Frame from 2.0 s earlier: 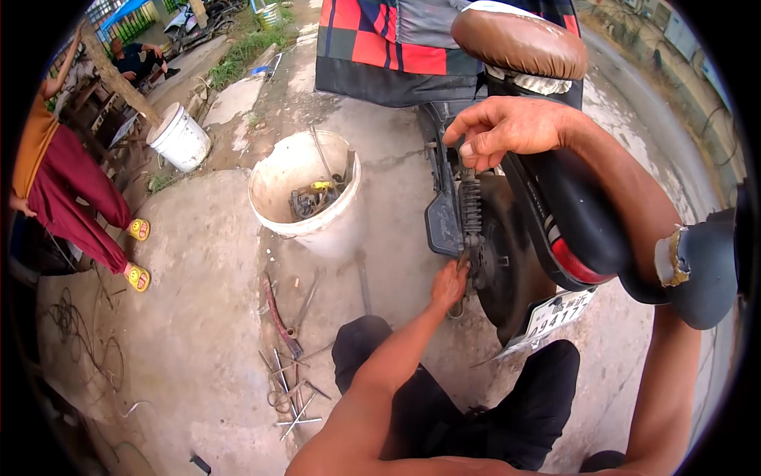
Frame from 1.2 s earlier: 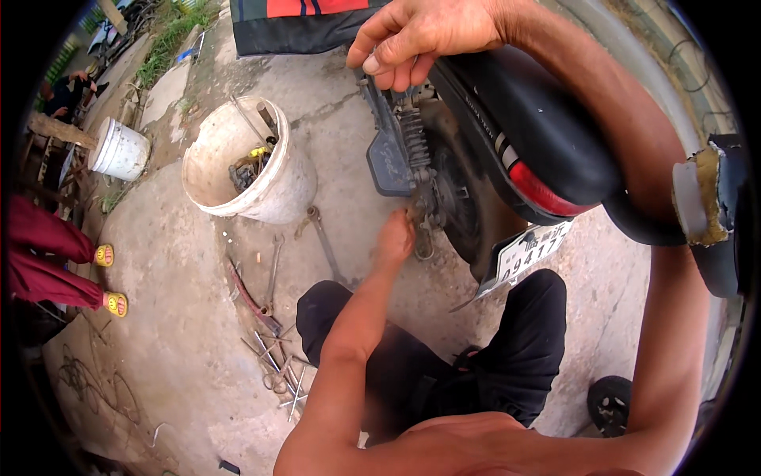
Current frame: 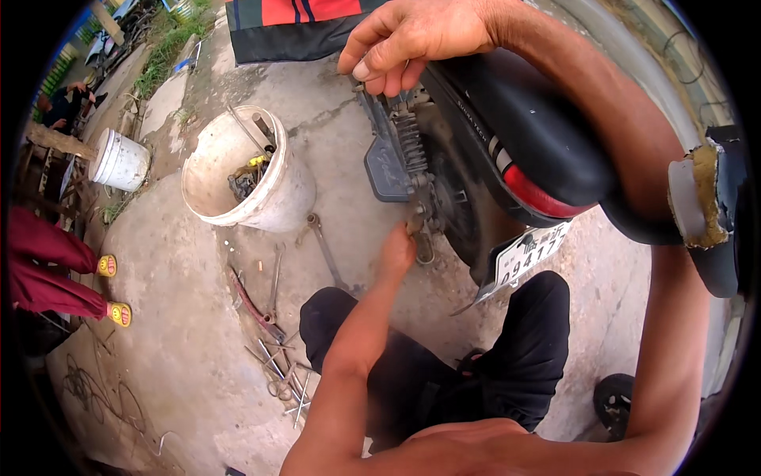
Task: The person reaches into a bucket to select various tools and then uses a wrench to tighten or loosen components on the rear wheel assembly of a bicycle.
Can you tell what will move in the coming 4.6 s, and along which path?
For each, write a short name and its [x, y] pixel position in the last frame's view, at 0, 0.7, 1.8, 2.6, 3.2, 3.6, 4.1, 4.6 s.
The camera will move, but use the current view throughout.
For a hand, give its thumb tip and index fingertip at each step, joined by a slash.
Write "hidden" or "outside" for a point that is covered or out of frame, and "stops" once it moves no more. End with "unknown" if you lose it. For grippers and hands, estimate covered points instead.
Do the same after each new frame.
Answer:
rusty open-end wrench: [410, 227] [404, 217] [413, 215] [395, 242] [425, 267] [363, 216] [408, 213] [405, 211]
left hand: [407, 235]/[405, 227] [403, 217]/[403, 209] [410, 193]/[415, 194] [391, 258]/[385, 258] [430, 264]/[429, 268] [395, 213]/[400, 210] [420, 207]/[419, 209] [415, 206]/[417, 214]
right hand: [355, 73]/[346, 76] [356, 67]/[346, 70] [350, 66]/[337, 77] [358, 75]/[346, 80] [371, 65]/[357, 72] [360, 95]/[350, 87] [360, 78]/[349, 73] [358, 72]/[346, 72]

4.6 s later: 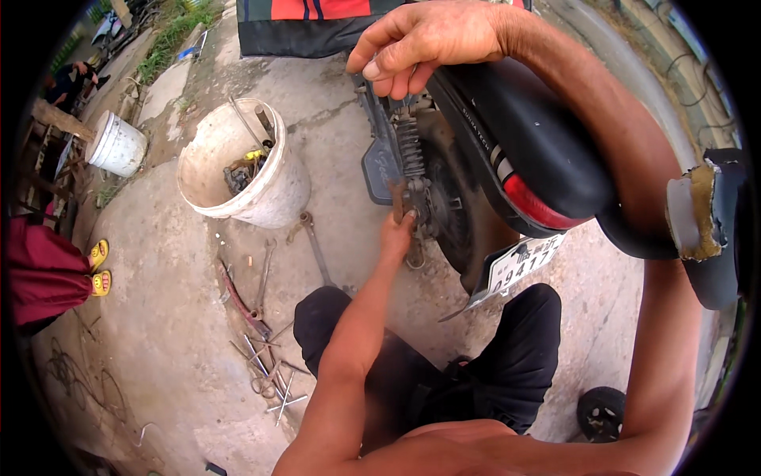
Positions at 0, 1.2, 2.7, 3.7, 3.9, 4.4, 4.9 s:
rusty open-end wrench: [400, 214] [396, 236] [391, 225] [406, 218] [401, 231] stops
left hand: [410, 210]/[411, 218] [395, 247]/[392, 244] [407, 225]/[403, 219] [415, 219]/[410, 223] [399, 238]/[396, 234] [396, 231]/[395, 224] [403, 241]/[399, 236]

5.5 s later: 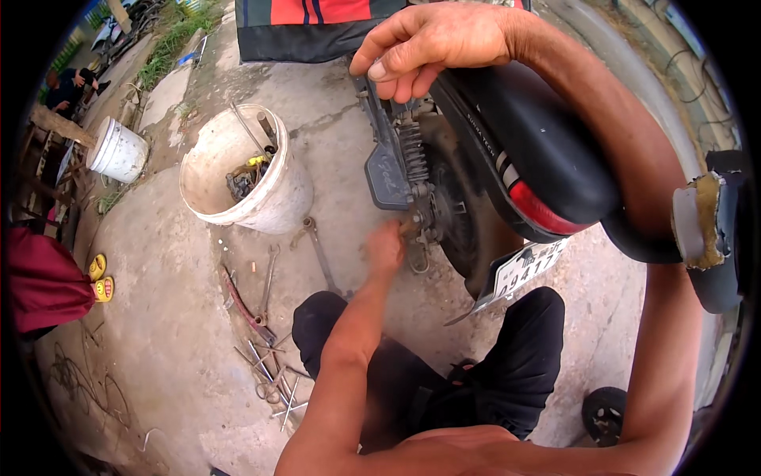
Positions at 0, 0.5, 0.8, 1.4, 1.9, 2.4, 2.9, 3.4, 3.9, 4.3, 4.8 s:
rusty open-end wrench: [403, 227] [405, 231] [415, 233] [404, 245] [410, 230] [397, 248] [395, 224] [404, 220] [413, 219] [408, 232] [410, 231]
left hand: [397, 235]/[398, 224] [399, 240]/[398, 233] [413, 246]/[411, 229] [402, 250]/[398, 248] [408, 235]/[406, 232] [413, 244]/[412, 244] [404, 219]/[402, 223] [413, 217]/[406, 223] [421, 219]/[418, 219] [403, 240]/[403, 233] [406, 241]/[404, 237]
right hand: [378, 72]/[362, 72] [374, 64]/[360, 77] [381, 67]/[366, 78] [369, 94]/[360, 95] [382, 75]/[370, 76] [367, 85]/[356, 81] [355, 79]/[346, 78] [365, 79]/[354, 78] [385, 73]/[371, 72] [387, 67]/[370, 70] [382, 67]/[369, 70]

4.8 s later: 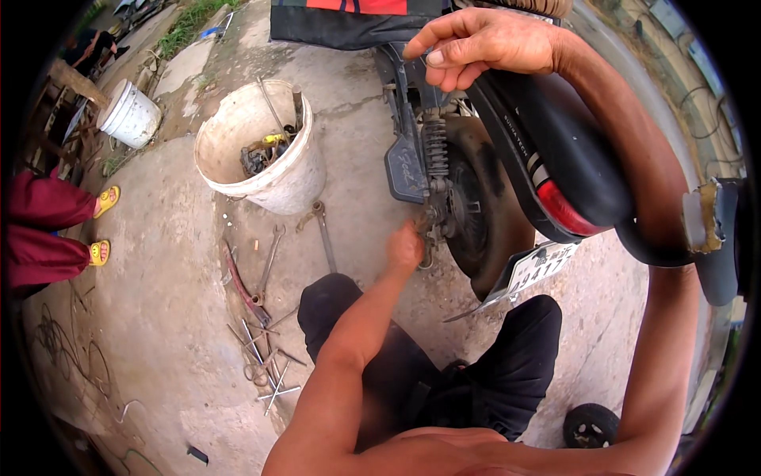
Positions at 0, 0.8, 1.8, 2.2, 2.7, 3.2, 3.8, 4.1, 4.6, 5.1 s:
rusty open-end wrench: [419, 226] [416, 226] [418, 224] [410, 246] [415, 228] [406, 230] [425, 211] stops
left hand: [413, 235]/[412, 231] [414, 236]/[413, 226] [414, 230]/[412, 225] [413, 234]/[416, 239] [411, 238]/[408, 234] [404, 239]/[404, 238] [436, 217]/[428, 219] stops
right hand: [432, 58]/[413, 59] [423, 52]/[403, 55] [431, 58]/[413, 57] [411, 62]/[392, 62] [433, 59]/[410, 61] [407, 64]/[390, 64] [434, 60]/[416, 58] [430, 60]/[411, 59] [428, 60]/[410, 60] [443, 56]/[419, 58]

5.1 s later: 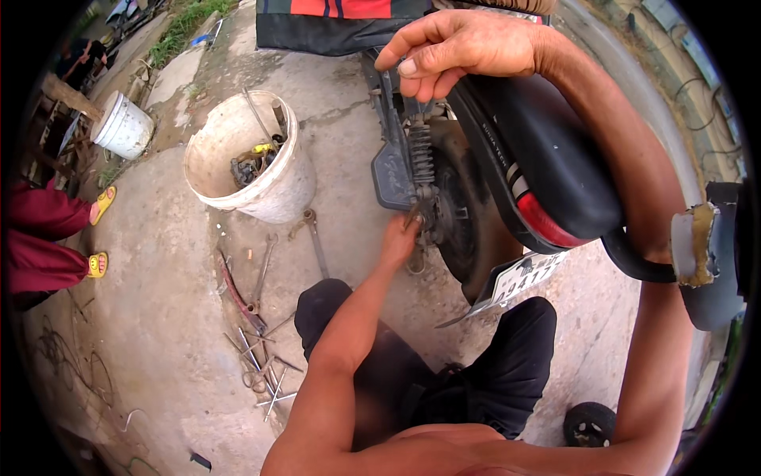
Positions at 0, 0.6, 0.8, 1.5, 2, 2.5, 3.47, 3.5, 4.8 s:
left hand: [418, 219]/[411, 221] [412, 220]/[407, 219] [417, 227]/[412, 222] [415, 219]/[408, 222] [414, 220]/[409, 223] [415, 219]/[408, 222] [398, 237]/[395, 235] [404, 236]/[401, 234] [418, 221]/[410, 225]

